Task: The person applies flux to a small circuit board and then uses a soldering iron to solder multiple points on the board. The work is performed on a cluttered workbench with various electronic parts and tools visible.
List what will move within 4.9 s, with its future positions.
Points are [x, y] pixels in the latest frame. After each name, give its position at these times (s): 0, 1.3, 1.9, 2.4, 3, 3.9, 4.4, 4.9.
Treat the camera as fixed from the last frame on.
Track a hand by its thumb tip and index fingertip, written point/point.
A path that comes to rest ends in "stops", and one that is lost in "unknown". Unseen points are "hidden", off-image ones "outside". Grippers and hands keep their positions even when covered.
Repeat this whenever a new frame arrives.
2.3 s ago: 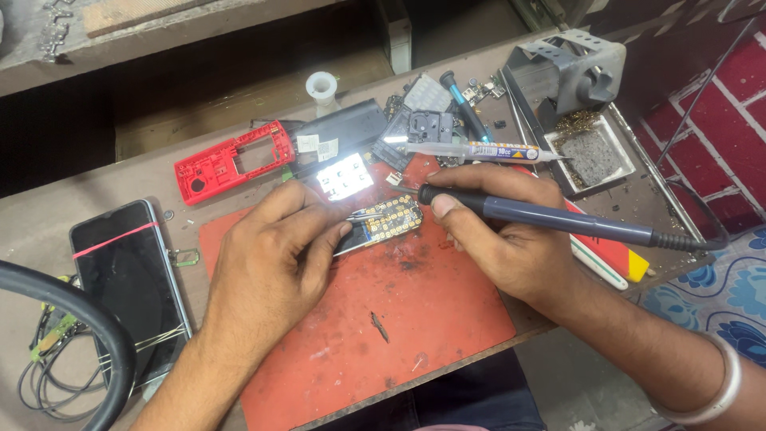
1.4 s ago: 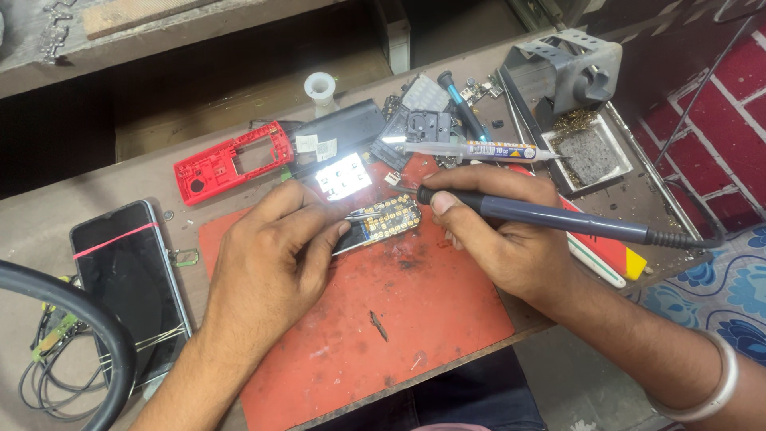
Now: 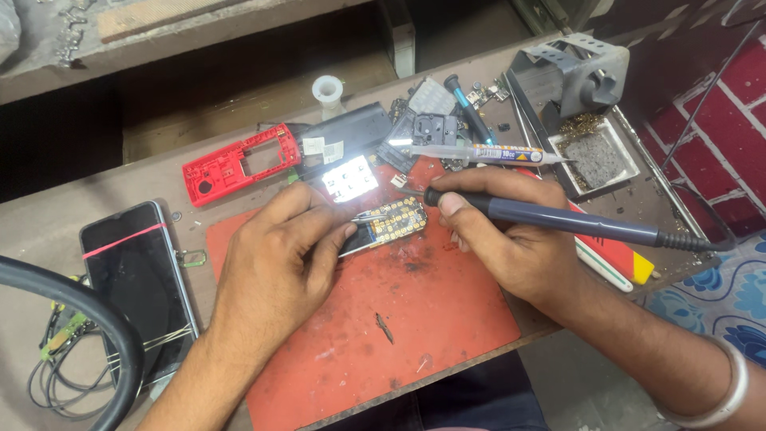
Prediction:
right hand: [448, 206]/[435, 188] [444, 210]/[439, 185] [443, 207]/[439, 182] [449, 209]/[444, 183] [438, 218]/[433, 197] [436, 224]/[431, 203] stops

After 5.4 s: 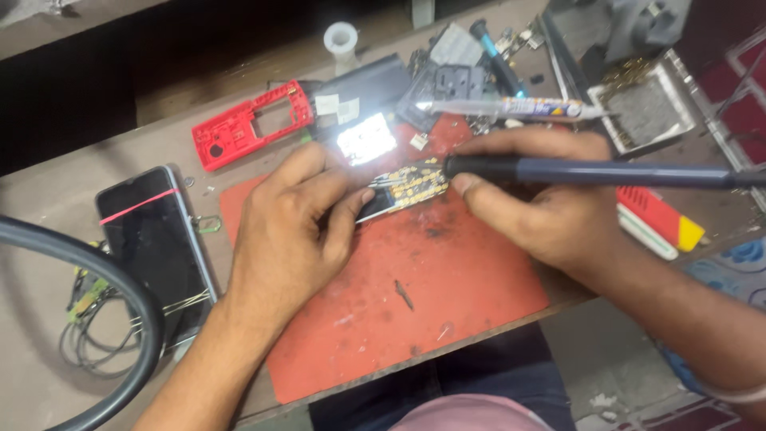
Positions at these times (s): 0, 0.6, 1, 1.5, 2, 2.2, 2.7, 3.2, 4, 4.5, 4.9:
blue-grey soldering iron: [592, 172] [577, 183] [577, 185] [582, 181] [583, 175] [582, 175] [577, 178] stops

